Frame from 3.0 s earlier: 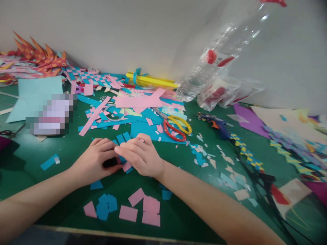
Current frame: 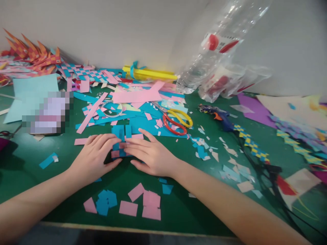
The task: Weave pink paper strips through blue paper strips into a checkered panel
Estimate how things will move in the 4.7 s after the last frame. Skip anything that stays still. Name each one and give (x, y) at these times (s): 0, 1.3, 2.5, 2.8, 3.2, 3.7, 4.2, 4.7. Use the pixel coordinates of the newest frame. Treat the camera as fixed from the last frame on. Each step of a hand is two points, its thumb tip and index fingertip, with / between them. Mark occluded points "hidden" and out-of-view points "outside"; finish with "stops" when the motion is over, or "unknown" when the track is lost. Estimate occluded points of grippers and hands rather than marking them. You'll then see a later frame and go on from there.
long pink paper strip: (84, 142) (83, 142) (84, 140) (83, 140) (94, 140) stops
left hand: (119, 155)/(120, 143) (118, 155)/(118, 145) (117, 153)/(124, 147) (117, 153)/(124, 145) (121, 158)/(131, 147) (120, 157)/(129, 148) (119, 156)/(127, 145) (119, 156)/(127, 145)
right hand: (131, 161)/(123, 152) (129, 158)/(128, 140) (129, 160)/(126, 147) (131, 155)/(127, 146) (136, 146)/(137, 148) (134, 148)/(132, 147) (136, 142)/(132, 128) (132, 150)/(128, 145)

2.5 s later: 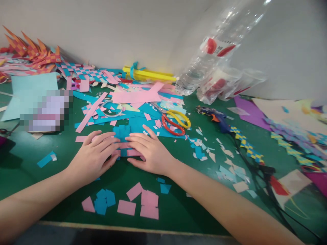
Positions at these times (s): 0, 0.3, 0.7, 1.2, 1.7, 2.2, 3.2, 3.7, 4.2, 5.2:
long pink paper strip: (83, 140) (82, 139) (92, 139) stops
right hand: (128, 159)/(125, 146) (130, 155)/(126, 146) (135, 145)/(136, 148) (133, 148)/(131, 146) (135, 142)/(131, 128) (131, 150)/(127, 144) (128, 149)/(125, 138) (135, 147)/(130, 149) (134, 147)/(126, 143) (137, 156)/(130, 159)

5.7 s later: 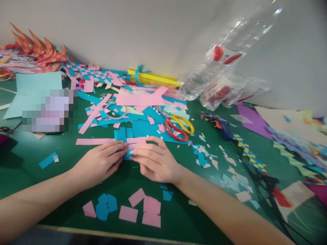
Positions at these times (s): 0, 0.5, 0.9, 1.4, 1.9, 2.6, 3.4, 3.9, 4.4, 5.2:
long pink paper strip: (95, 142) (95, 142) (95, 142) (95, 142) (107, 143) (110, 141) (130, 129) (127, 123) stops
left hand: (120, 158)/(128, 152) (119, 154)/(127, 148) (118, 153)/(122, 150) (114, 149)/(120, 143) (108, 146)/(111, 137) (112, 144)/(112, 134) (117, 151)/(127, 142) (116, 146)/(125, 135) stops
right hand: (140, 161)/(132, 160) (138, 150)/(132, 142) (133, 157)/(127, 150) (134, 154)/(128, 146) (132, 151)/(126, 144) (122, 156)/(119, 148) (122, 155)/(120, 146) (131, 136)/(127, 128) (131, 130)/(124, 125) (127, 135)/(120, 128)

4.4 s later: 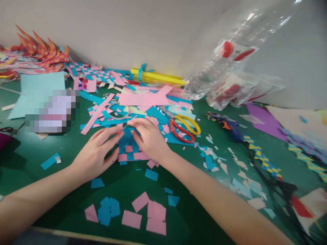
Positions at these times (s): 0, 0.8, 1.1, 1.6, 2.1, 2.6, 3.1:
long pink paper strip: (129, 122) (129, 122) (128, 122) (124, 123) (124, 122) (130, 123) (127, 137)
left hand: (117, 147)/(126, 136) (118, 148)/(126, 135) (124, 155)/(129, 136) stops
right hand: (134, 130)/(127, 126) (131, 135)/(123, 128) (132, 134)/(125, 129) (133, 134)/(125, 129) (133, 134)/(123, 127) (133, 136)/(124, 129) (135, 144)/(126, 143)

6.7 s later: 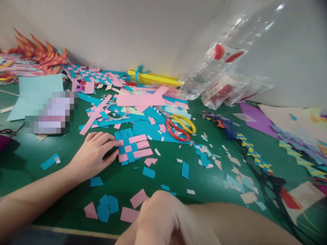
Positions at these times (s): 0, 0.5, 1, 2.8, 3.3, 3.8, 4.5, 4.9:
left hand: (118, 150)/(121, 145) (117, 150)/(122, 145) (117, 150)/(121, 145) (117, 150)/(122, 145) (117, 151)/(122, 145) (117, 151)/(118, 148) (118, 151)/(121, 141) (123, 164)/(127, 144)

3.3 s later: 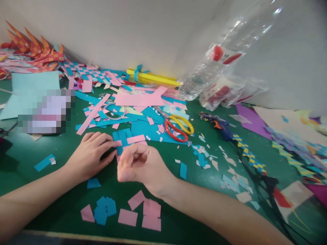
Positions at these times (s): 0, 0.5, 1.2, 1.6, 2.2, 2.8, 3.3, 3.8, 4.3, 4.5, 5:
pink and blue woven paper panel: (126, 143) (125, 148) (129, 148) (129, 149) (127, 151) (123, 149) (125, 139) (124, 142) (116, 145) (118, 141) (120, 139)
left hand: (115, 151)/(120, 145) (114, 152)/(116, 148) (116, 152)/(119, 142) (121, 165)/(125, 145) (122, 165)/(123, 145) (120, 158)/(122, 139) (96, 133)/(107, 126) (115, 147)/(114, 145) (109, 144)/(107, 143) (111, 149)/(110, 135) (111, 145)/(111, 138)
right hand: (115, 182)/(122, 158) (124, 146)/(119, 139) (143, 124)/(145, 135) (140, 132)/(137, 133) (127, 161)/(124, 144) (125, 152)/(119, 148) (131, 136)/(132, 144) (131, 136)/(130, 133) (122, 150)/(123, 141) (125, 146)/(125, 143) (129, 143)/(126, 133)

